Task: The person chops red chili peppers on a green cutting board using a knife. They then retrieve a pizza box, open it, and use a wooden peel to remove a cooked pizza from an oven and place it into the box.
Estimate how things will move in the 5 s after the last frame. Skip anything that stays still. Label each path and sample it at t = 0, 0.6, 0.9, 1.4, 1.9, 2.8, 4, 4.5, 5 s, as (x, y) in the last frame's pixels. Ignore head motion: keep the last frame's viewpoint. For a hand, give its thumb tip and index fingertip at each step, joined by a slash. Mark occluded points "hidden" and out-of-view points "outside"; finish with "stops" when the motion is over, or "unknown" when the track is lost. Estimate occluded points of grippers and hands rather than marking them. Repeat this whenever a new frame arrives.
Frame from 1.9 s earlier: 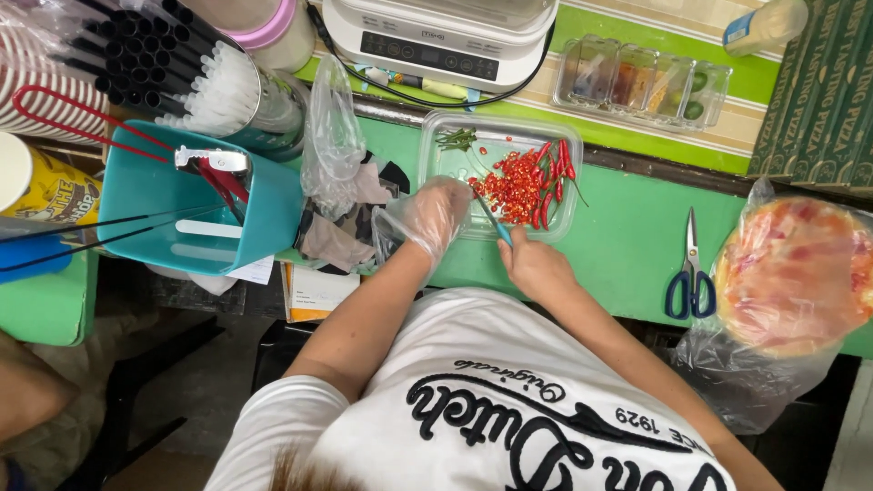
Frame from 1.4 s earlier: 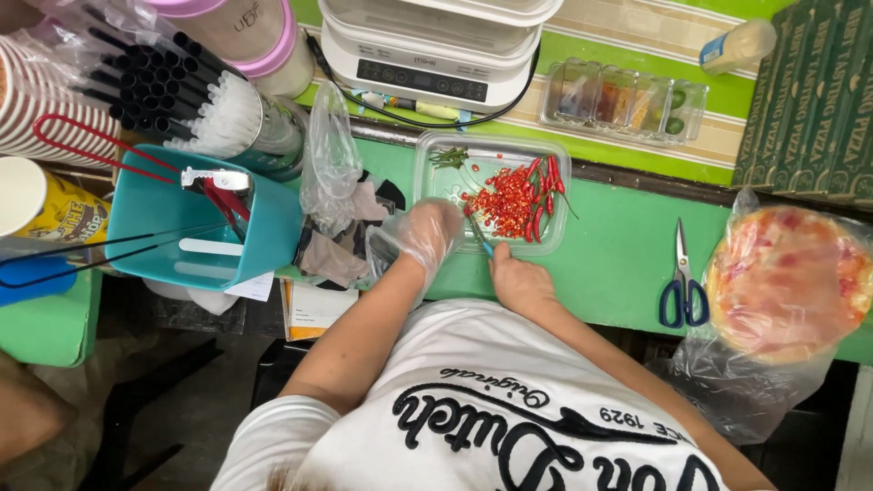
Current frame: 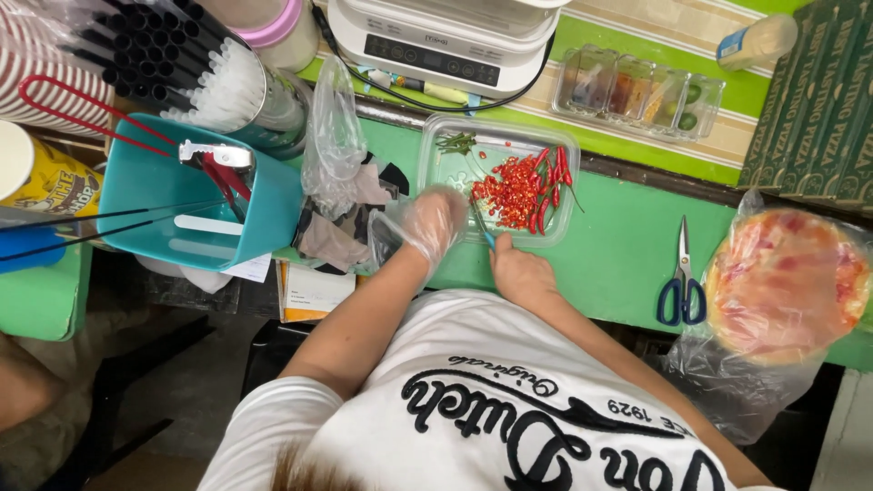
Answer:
blue-handled knife: (484, 228) (504, 225) (498, 227) (494, 228) (491, 229) (531, 225) (465, 199) stops
left hand: (442, 213)/(442, 221) (456, 203)/(452, 215) (450, 206)/(448, 219) (445, 212)/(446, 225) (457, 213)/(451, 223) (437, 157)/(429, 167) unknown
right hand: (488, 254)/(505, 254) (507, 245)/(518, 247) (502, 247)/(515, 250) (498, 250)/(514, 253) (495, 251)/(512, 255) (532, 247)/(543, 255) outside/(860, 489) (662, 440)/(643, 438) (716, 434)/(682, 425)

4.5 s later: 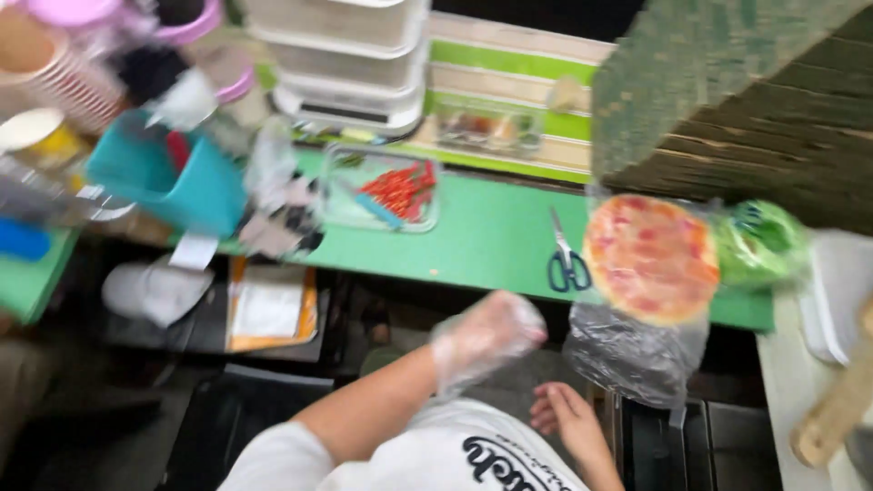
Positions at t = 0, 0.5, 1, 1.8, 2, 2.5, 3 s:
blue-handled scissors: (565, 255) (565, 255) (565, 255) (564, 259) (546, 244) (292, 172) (291, 187)
left hand: (542, 333)/(536, 330) (516, 362)/(518, 361) (305, 209)/(316, 208) (286, 182)/(292, 158) (316, 226)/(319, 214) (262, 240)/(275, 229) (355, 203)/(348, 203)
right hand: (556, 390)/(543, 396) (560, 331)/(535, 331) (545, 346)/(535, 346) (564, 286)/(581, 277) (540, 261)/(555, 261) (299, 196)/(315, 190) (431, 210)/(433, 199)

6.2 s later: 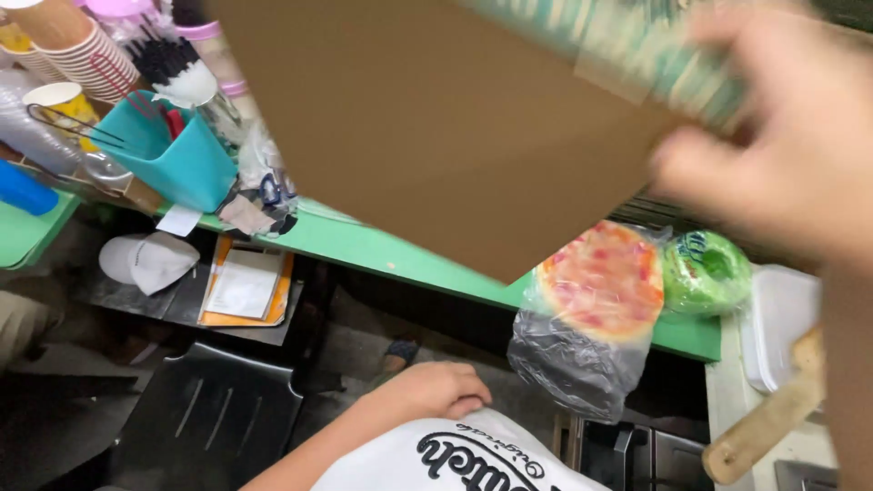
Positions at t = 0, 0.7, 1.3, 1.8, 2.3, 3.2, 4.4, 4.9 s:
green pizza box: hidden (463, 255) (450, 261) (449, 255) (501, 246) stops
green twine roll in plastic wrap: (704, 273) (704, 273) (708, 269) outside (646, 254) (621, 291) outside outside
left hand: (476, 402)/(484, 400) (389, 282)/(386, 278) (385, 282)/(360, 280) (391, 276)/(373, 256) (558, 245)/(552, 249) (474, 222)/(479, 223) (564, 460)/(573, 476) (557, 432)/(565, 442)

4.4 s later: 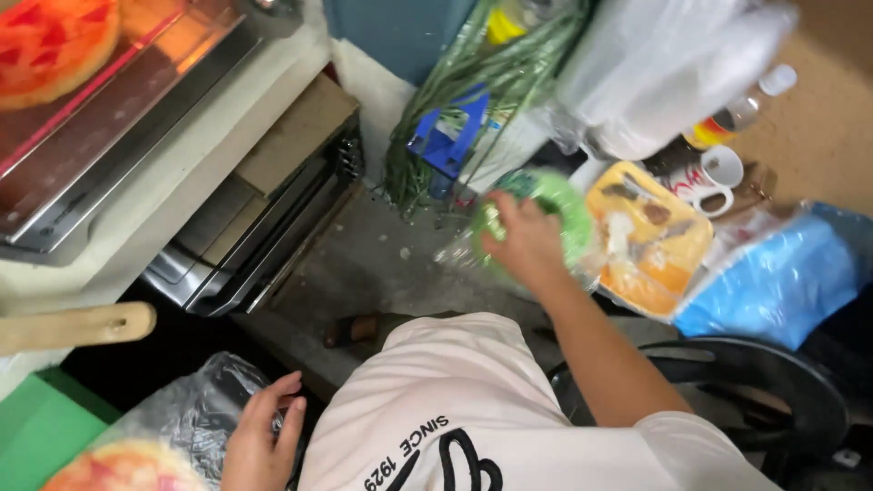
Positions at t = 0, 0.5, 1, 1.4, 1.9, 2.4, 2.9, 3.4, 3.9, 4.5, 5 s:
green twine roll in plastic wrap: (535, 225) (539, 155) (525, 154) hidden hidden hidden hidden (504, 172) stops
uncooked pizza in plastic bag: (123, 471) (123, 471) (123, 471) (123, 471) outside outside outside stops
wooden pizza peel: (55, 329) (55, 329) (55, 329) (55, 329) (55, 329) (55, 329) outside outside (425, 55) (251, 122) (233, 120)
glass oven door: (102, 95) (102, 95) (102, 95) (102, 95) (102, 95) (102, 95) (102, 95) (102, 95) (158, 181) (253, 214) (277, 254)
left hand: (296, 403)/(294, 377) (288, 433)/(284, 408) (285, 465)/(278, 440) outside/(233, 490) outside outside outside outside (241, 263)/(179, 208) (316, 296)/(293, 292) (322, 327)/(306, 318)
right hand: (483, 233)/(487, 198) (498, 181)/(498, 150) (480, 163)/(489, 138) (218, 390)/(213, 378) outside/(57, 476) outside (24, 376)/(34, 359) (448, 212)/(443, 176) (482, 144)/(471, 132) (320, 142)/(330, 154) (298, 143)/(318, 160)

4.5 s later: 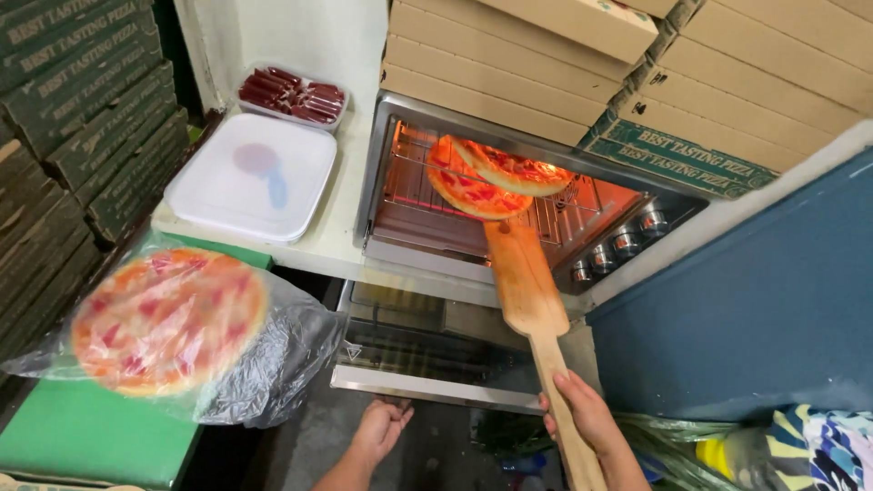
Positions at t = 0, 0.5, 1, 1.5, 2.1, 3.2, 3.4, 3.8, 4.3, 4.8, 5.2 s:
wooden pizza peel: (537, 325) (529, 315) (485, 237) (502, 294) (443, 430) outside outside (562, 360) (566, 333) (566, 313) (518, 223)
glass oven door: (457, 344) (458, 363) stops
cooked pizza with ham triangles: (475, 184) (475, 184) (479, 175) (480, 234) (323, 401) outside outside hidden hidden hidden hidden
left hand: (400, 420)/(392, 397) (376, 442)/(373, 421) outside outside outside outside outside outside outside outside outside
right hand: (553, 372)/(546, 381) (539, 357)/(535, 375) (486, 232)/(477, 245) (508, 330)/(504, 332) outside outside outside (556, 430)/(549, 433) (571, 384)/(564, 388) (575, 361)/(564, 360) (499, 214)/(504, 225)

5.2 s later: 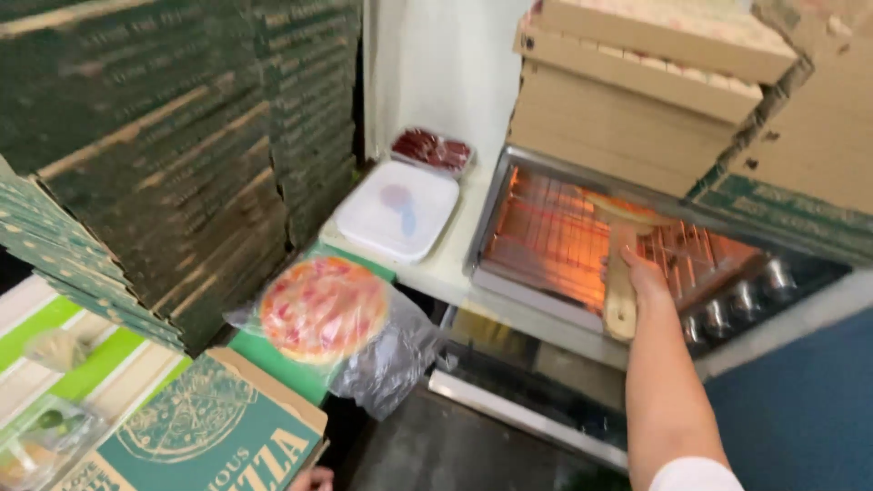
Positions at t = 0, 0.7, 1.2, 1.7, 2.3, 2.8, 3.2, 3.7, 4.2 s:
green pizza box: (205, 434) (205, 434) (205, 434) (205, 434) (205, 434) (205, 434) (205, 434) (205, 434) (181, 483)
wooden pizza peel: (622, 259) (629, 363) (598, 329) (655, 301) (577, 326) (513, 262) (555, 293) (657, 291) (636, 383)
cooked pizza with mixed toppings: (628, 209) (617, 269) (576, 263) (583, 226) (579, 213) (567, 212) (585, 220) (594, 223) (582, 230)
left hand: (333, 445)/(337, 447) (369, 461)/(373, 463) (397, 460)/(398, 462) (387, 472)/(388, 477) (355, 475)/(358, 482) unknown
right hand: (603, 243)/(607, 256) (628, 409)/(618, 431) (601, 363)/(599, 373) (695, 343)/(673, 345) (557, 360)/(550, 362) (484, 276)/(486, 273) (539, 320)/(541, 318) (680, 314)/(664, 317) (642, 443)/(634, 472)

